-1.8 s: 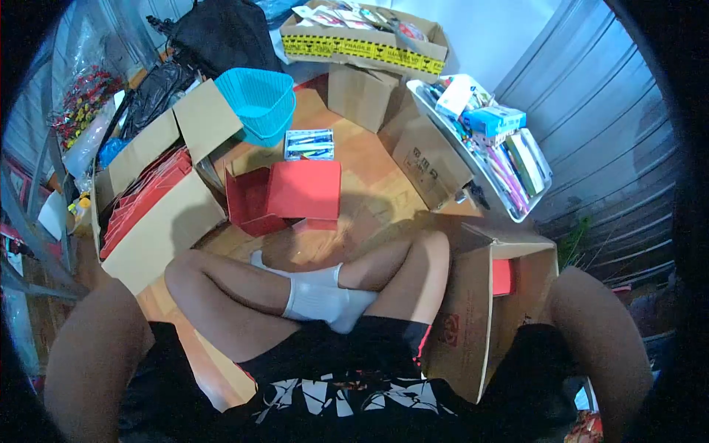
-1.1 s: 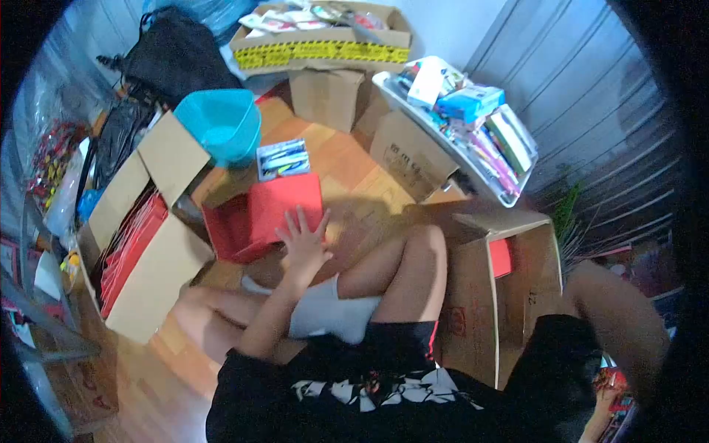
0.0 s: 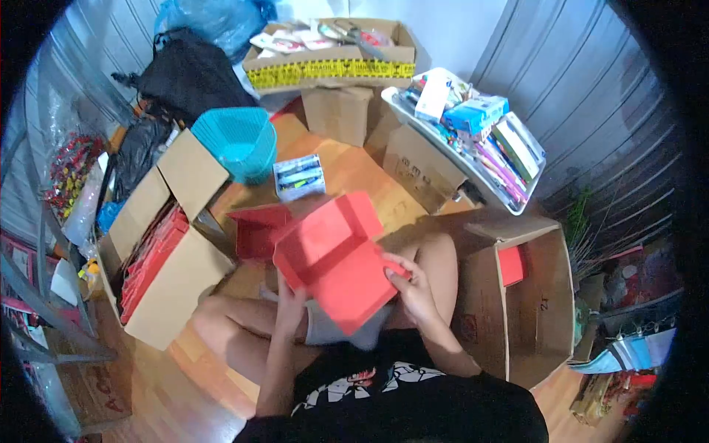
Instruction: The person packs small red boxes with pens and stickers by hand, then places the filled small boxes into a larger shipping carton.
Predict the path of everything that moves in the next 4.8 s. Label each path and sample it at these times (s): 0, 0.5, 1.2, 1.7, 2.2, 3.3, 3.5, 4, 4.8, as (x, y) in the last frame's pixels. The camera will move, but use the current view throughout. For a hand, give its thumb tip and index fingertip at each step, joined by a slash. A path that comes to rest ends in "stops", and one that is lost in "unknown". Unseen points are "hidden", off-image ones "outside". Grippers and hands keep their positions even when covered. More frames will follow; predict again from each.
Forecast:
small red cardboard box: (336, 257) (350, 244) (350, 275) (359, 277) (357, 265) (362, 312) (361, 317) (361, 316) (368, 306)
blue and white pen pack: (475, 114) (475, 114) (475, 114) (475, 114) (475, 114) (333, 310) (334, 312) (335, 299) (346, 282)
left hand: (296, 274)/(288, 254) (320, 255)/(293, 231) (302, 268)/(288, 252) (319, 259)/(305, 269) (317, 265)/(314, 274) (325, 300)/(324, 302) (325, 301)/(322, 303) (325, 291)/(314, 269) (316, 279)/(321, 271)
right hand: (387, 273)/(383, 256) (396, 255)/(415, 222) (385, 245)/(391, 248) (404, 259)/(409, 261) (491, 125)/(484, 98) (353, 335)/(335, 301) (356, 328)/(332, 287) (360, 317)/(331, 284) (365, 301)/(339, 266)

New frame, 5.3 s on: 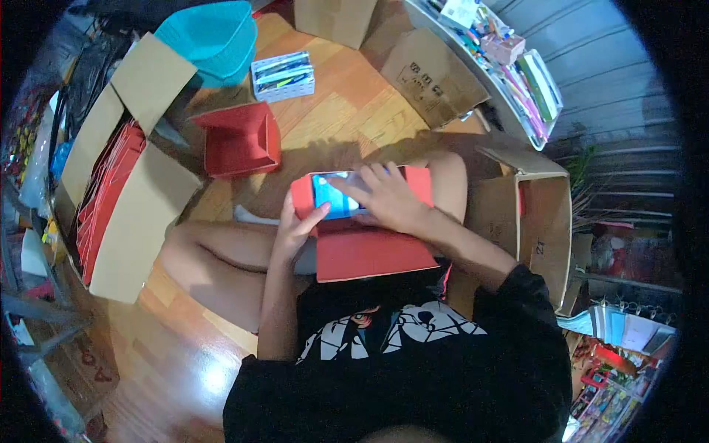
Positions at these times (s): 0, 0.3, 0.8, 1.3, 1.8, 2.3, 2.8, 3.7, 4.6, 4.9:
small red cardboard box: (366, 224) (353, 214) (349, 196) (349, 192) (348, 192) (346, 190) (349, 192) (350, 193) (363, 208) (362, 212)
blue and white pen pack: (346, 195) (329, 184) (341, 179) (344, 179) (342, 180) (341, 180) (342, 180) (343, 180) (348, 191) (347, 192)
bunch of pink, purple and white pens: hidden hidden hidden hidden (513, 78) (524, 87) (509, 76) (554, 56) (380, 170) (386, 181)
right hand: (359, 215)/(333, 178) (345, 201)/(314, 170) (527, 80)/(532, 75) (522, 111)/(527, 88) (526, 96)/(534, 86) (531, 100)/(535, 88) (511, 87)/(512, 78) (540, 74)/(541, 67) (348, 188)/(356, 174) (357, 189)/(368, 179)

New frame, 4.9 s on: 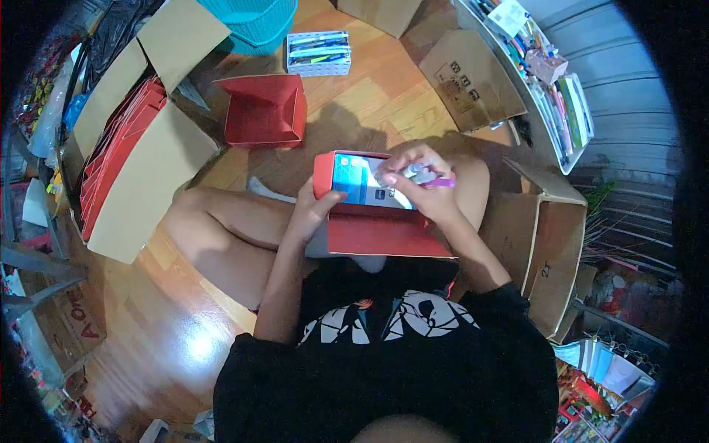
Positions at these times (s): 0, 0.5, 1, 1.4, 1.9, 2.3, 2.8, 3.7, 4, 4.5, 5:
small red cardboard box: (382, 204) (383, 207) (384, 207) (383, 223) (385, 210) (381, 212) (380, 210) stops
bunch of pink, purple and white pens: (415, 177) (368, 205) (373, 210) (371, 219) (371, 210) (436, 155) (379, 178) (360, 186) (384, 186) (385, 172) (368, 187)
left hand: (341, 193)/(339, 176) (344, 188)/(343, 177) (328, 172)/(338, 175) (334, 177)/(342, 176) (332, 171)/(341, 175) (325, 171)/(338, 173) stops
right hand: (384, 180)/(398, 172) (373, 219)/(372, 197) (380, 221)/(365, 196) (377, 230)/(368, 206) (385, 222)/(382, 207) (429, 157)/(422, 151) (394, 202)/(378, 174) (365, 208)/(373, 193) (381, 197)/(394, 188) (378, 171)/(387, 169) (367, 178)/(372, 175)

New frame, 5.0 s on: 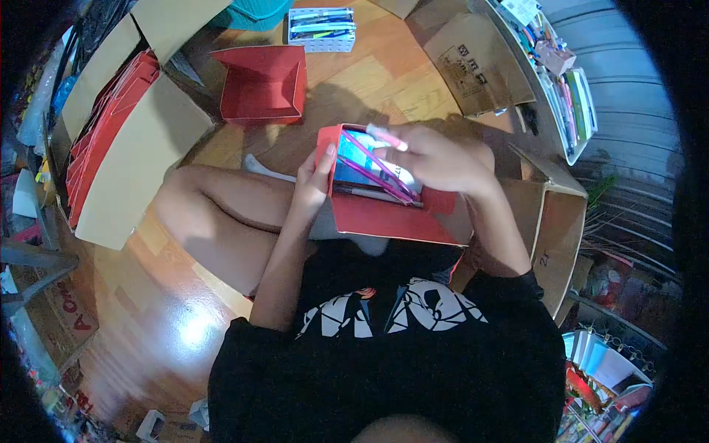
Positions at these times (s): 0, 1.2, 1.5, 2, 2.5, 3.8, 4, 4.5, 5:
small red cardboard box: (388, 185) (388, 185) (389, 195) (382, 114) (391, 108) (393, 97) (391, 93) (390, 88) (382, 96)
blue and white pen pack: (374, 162) (382, 163) (385, 165) (376, 107) (390, 106) (390, 94) (390, 92) hidden hidden
bunch of pink, purple and white pens: (377, 164) (381, 170) (383, 172) (377, 110) (391, 107) (391, 93) (391, 91) hidden hidden
left hand: (328, 145)/(341, 146) (329, 145)/(342, 148) (328, 146)/(343, 151) (336, 92)/(338, 100) (351, 100)/(349, 94) (373, 95)/(344, 72) (384, 114)/(365, 85) (378, 80)/(358, 65) (357, 93)/(351, 81)
right hand: (377, 155)/(380, 152) (447, 149)/(444, 129) (447, 181)/(444, 174) (428, 108)/(427, 106) (429, 100)/(418, 112) (416, 96)/(429, 92) (419, 108)/(432, 88) (413, 94)/(416, 88) (418, 98)/(419, 95)

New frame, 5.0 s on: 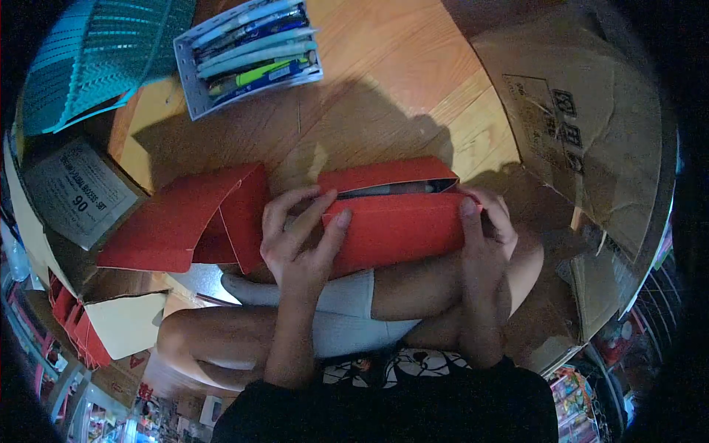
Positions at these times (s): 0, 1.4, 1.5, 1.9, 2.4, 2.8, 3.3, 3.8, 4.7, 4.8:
small red cardboard box: (392, 216) (417, 240) (424, 230) (442, 194) (407, 201) (396, 281) (416, 258) (394, 301) (388, 294) (389, 295)
left hand: (344, 217)/(329, 192) (398, 219)/(373, 189) (424, 208)/(402, 178) (459, 168)/(429, 134) (382, 188)/(351, 154) (396, 298)/(341, 244) (382, 264)/(410, 206) (392, 291)/(411, 251) (385, 280)/(380, 243) (386, 281)/(382, 243)
right hand: (458, 203)/(462, 190) (463, 368)/(477, 354) (444, 349)/(457, 337) (432, 338)/(451, 330) (434, 342)/(454, 336) (448, 391)/(452, 373) (458, 329)/(486, 308) (429, 301)/(436, 284) (427, 285)/(430, 275) (428, 286)/(431, 276)

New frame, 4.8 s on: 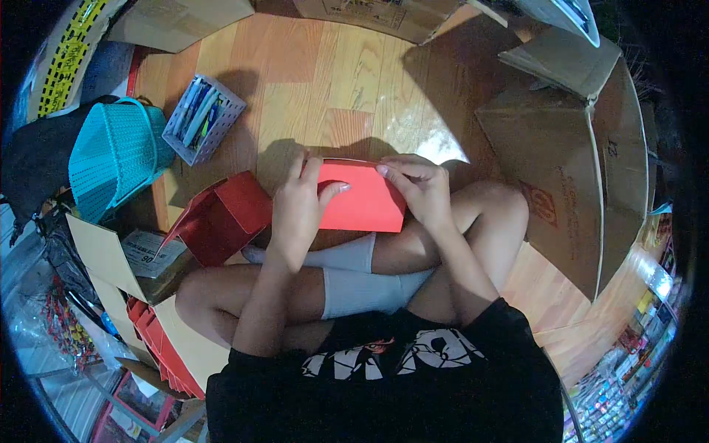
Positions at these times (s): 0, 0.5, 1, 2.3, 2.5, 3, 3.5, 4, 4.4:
small red cardboard box: (357, 196) (359, 195) (359, 193) (591, 212) (663, 185) (585, 105) (573, 99) (566, 89) (592, 99)
left hand: (344, 185)/(316, 158) (345, 185)/(325, 154) (340, 187)/(325, 158) (574, 298)/(536, 182) unknown
right hand: (385, 171)/(385, 163) (387, 170)/(391, 159) (398, 171)/(397, 165) (558, 288)/(551, 277) (530, 277)/(528, 272) (556, 270)/(563, 272) stops

